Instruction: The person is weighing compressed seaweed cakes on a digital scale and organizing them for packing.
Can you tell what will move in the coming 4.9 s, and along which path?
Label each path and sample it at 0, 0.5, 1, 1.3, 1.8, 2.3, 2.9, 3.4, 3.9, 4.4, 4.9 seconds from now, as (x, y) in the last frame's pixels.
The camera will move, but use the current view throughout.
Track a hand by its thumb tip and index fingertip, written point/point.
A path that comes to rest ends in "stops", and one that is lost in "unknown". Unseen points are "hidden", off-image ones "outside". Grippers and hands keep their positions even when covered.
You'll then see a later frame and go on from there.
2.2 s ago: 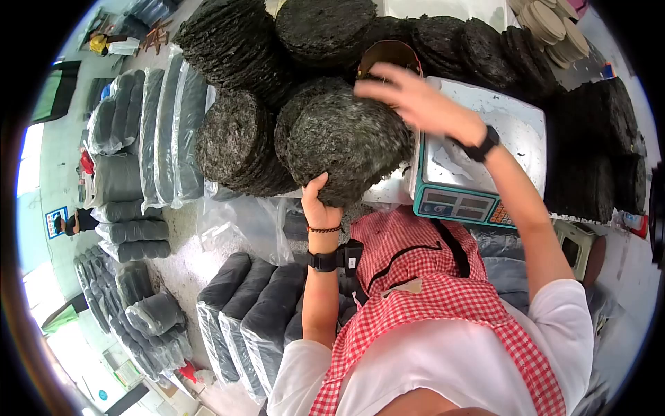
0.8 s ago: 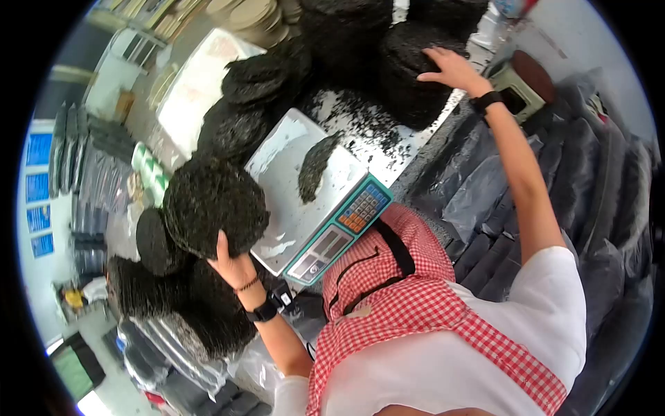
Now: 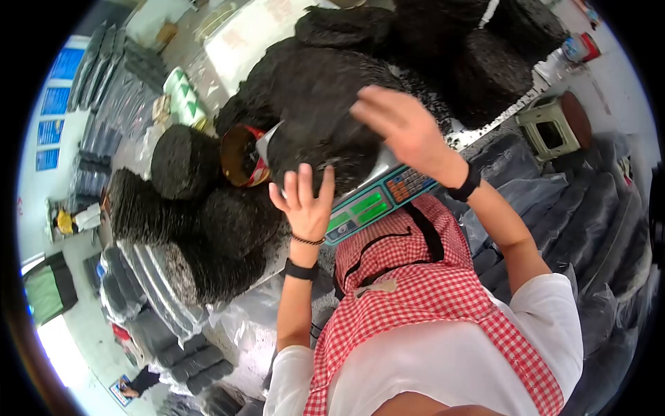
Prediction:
bundle of round seaweed cakes: (317, 154) (213, 192) (327, 130) (325, 131) (324, 133) (324, 133) (335, 134) (331, 131) (329, 131) (327, 127) (318, 147)
round seaweed cake: (332, 94) (331, 139) hidden hidden hidden hidden hidden hidden hidden hidden hidden
torn seaweed piece: hidden hidden (378, 133) (438, 87) hidden hidden hidden hidden hidden hidden hidden
handful of seaweed crumbs: hidden hidden hidden hidden hidden hidden (429, 93) (429, 93) (380, 75) (423, 105) hidden
left hand: (319, 182)/(328, 169) (240, 216)/(219, 212) (336, 175)/(332, 142) (348, 173)/(338, 142) (241, 211)/(215, 207) (281, 171)/(248, 158) (321, 146)/(295, 125) (333, 145)/(313, 127) (331, 144)/(313, 126) (326, 145)/(306, 125) (267, 209)/(244, 196)
right hand: (382, 126)/(368, 105) (369, 155)/(347, 145) (380, 143)/(382, 121) (452, 108)/(456, 94) (409, 120)/(410, 98) (381, 98)/(375, 81) (446, 126)/(456, 110) (399, 90)/(404, 70) (379, 89)/(373, 79) (425, 103)/(419, 98) (312, 136)/(298, 115)

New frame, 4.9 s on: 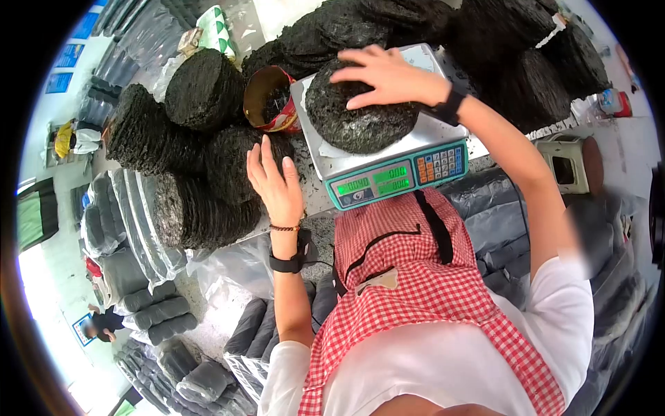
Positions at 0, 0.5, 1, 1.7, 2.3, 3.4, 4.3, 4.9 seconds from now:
stack of seaweed cakes: (138, 129) (138, 129) (138, 129) (138, 129) (138, 129) (145, 123) (245, 126) (274, 152)
left hand: (286, 158)/(265, 137) (258, 188)/(240, 172) (242, 215)/(212, 209) (207, 238)/(181, 220) (129, 215)/(110, 197) (105, 150)/(108, 144) (177, 180)/(163, 154) (246, 173)/(241, 149)
right hand: (356, 95)/(346, 70) (463, 90)/(463, 70) (426, 105)/(420, 79) (251, 184)/(238, 160) (191, 60)/(194, 40) (139, 80)/(160, 68) (300, 98)/(294, 93) (320, 138)/(316, 130)

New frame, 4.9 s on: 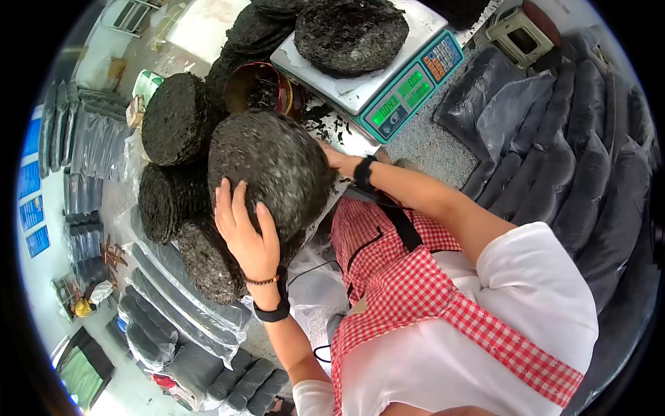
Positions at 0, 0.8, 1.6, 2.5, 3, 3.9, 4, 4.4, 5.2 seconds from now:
digital scale: (374, 68) (374, 68) (374, 68) (359, 86) (357, 98) (369, 88) stops
red tub of seaweed scraps: (262, 94) (262, 94) (262, 94) (262, 94) (262, 94) (262, 94) (228, 153) (245, 137) (534, 44)
stack of seaweed cakes: (270, 175) (260, 238) stops
left hand: (256, 201)/(239, 181) (194, 220)/(168, 202) (170, 169)/(144, 174) (322, 223)/(344, 199) (306, 164)/(322, 159) (301, 253)/(247, 232) (290, 253)/(238, 235) (283, 246)/(228, 241) (286, 239)/(232, 233)
right hand: (306, 139)/(298, 136) (347, 16)/(345, 12) (184, 80)/(197, 77) (436, 36)/(425, 52) (411, 50)/(403, 64) (239, 115)/(225, 108) (249, 150)/(244, 146) (264, 151)/(266, 149) (564, 72)/(570, 74)

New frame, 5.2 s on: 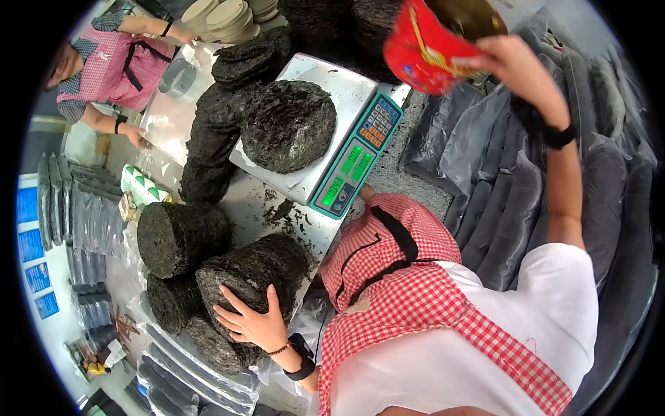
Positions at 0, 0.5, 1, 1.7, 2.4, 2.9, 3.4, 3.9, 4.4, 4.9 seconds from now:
red tub of seaweed scraps: (442, 42) (399, 76) (386, 74) (393, 69) stops
bundle of round seaweed cakes: (288, 126) (288, 126) (288, 126) (288, 126) (288, 126) (298, 117) (299, 126) (170, 179) (192, 209) hidden
stack of seaweed cakes: (180, 238) (180, 238) (180, 238) (185, 231) (194, 252) (187, 257) stops
left hand: (269, 284)/(221, 285) (272, 286)/(221, 286) (271, 292)/(221, 291) (282, 309)/(232, 305) (285, 304)/(235, 302) (262, 306)/(226, 301) (254, 291)/(226, 289) (253, 291)/(225, 288) (252, 288)/(229, 286) (241, 334)/(230, 346)
right hand: (468, 55)/(477, 54) (396, 98)/(398, 96) (386, 74)/(376, 61) (158, 241)/(145, 229) (173, 240)/(169, 209) (307, 93)/(317, 68) (290, 100)/(294, 93) (162, 161)/(169, 155) (182, 202)/(181, 187) (275, 286)/(219, 301)

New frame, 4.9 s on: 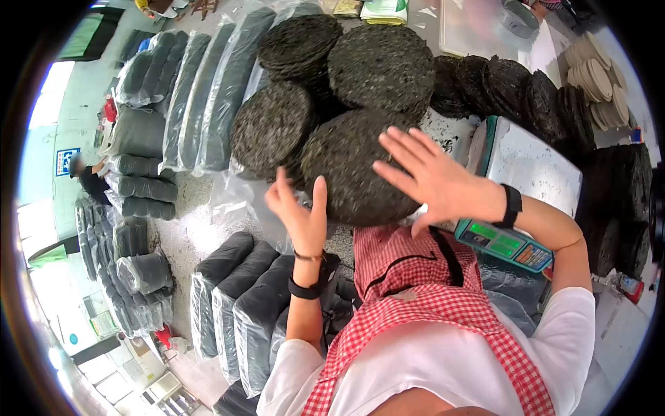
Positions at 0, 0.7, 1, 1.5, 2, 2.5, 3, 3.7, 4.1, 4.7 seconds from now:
round seaweed cake: (361, 166) (430, 74) (455, 75) (519, 149) hidden hidden hidden hidden hidden hidden
bundle of round seaweed cakes: hidden (365, 172) (379, 165) (517, 160) (522, 169) (540, 184) (560, 170) (551, 195) (551, 195) (545, 190)
round seaweed cake: hidden hidden hidden (624, 277) (616, 258) (623, 256) (608, 237) hidden hidden hidden
round seaweed cake: hidden hidden hidden hidden (642, 263) hidden hidden (632, 256) (590, 212) (540, 176)
left hand: (325, 180)/(296, 164) (336, 193)/(297, 160) (328, 167)/(335, 153) (508, 177)/(486, 139) (518, 183)/(514, 172) (535, 195)/(533, 181) (548, 205)/(561, 184) (527, 190)/(532, 156) (510, 192)/(512, 163) (544, 181)/(558, 164)
right hand: (418, 223)/(382, 156) (483, 114)/(482, 100) (477, 153)/(484, 116) (556, 193)/(552, 173) (596, 250)/(612, 244) (621, 272)/(619, 261) (588, 236)/(591, 232) (623, 280)/(631, 272) (612, 241)/(618, 236) (565, 177)/(569, 177)

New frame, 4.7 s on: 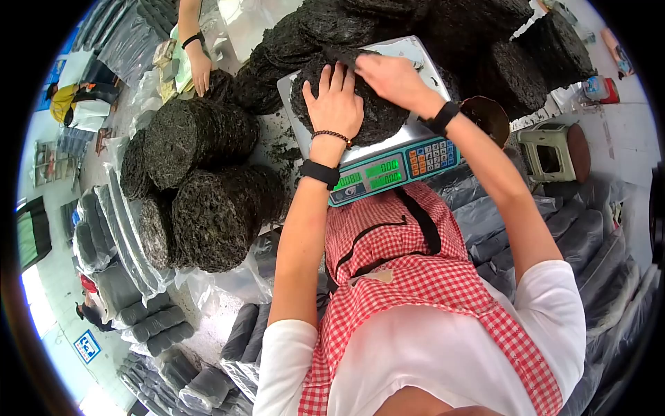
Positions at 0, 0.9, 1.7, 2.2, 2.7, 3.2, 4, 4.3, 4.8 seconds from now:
bundle of round seaweed cakes: (349, 99) (353, 102) (353, 97) (354, 95) (354, 95) (361, 86) (210, 61) (194, 84) hidden
left hand: (351, 89)/(350, 62) (306, 118)/(278, 91) (361, 99)/(364, 75) (311, 98)/(298, 68) (313, 109)/(284, 82) (333, 95)/(309, 76) (203, 263)/(180, 268) (218, 265)/(202, 272) (197, 260)/(183, 262)
right hand: (361, 65)/(370, 59) (478, 102)/(493, 86) (368, 95)/(375, 83) (484, 73)/(505, 63) (440, 131)/(458, 114) (394, 92)/(408, 77) (218, 49)/(245, 27) (208, 48)/(224, 28) (250, 258)/(191, 231)

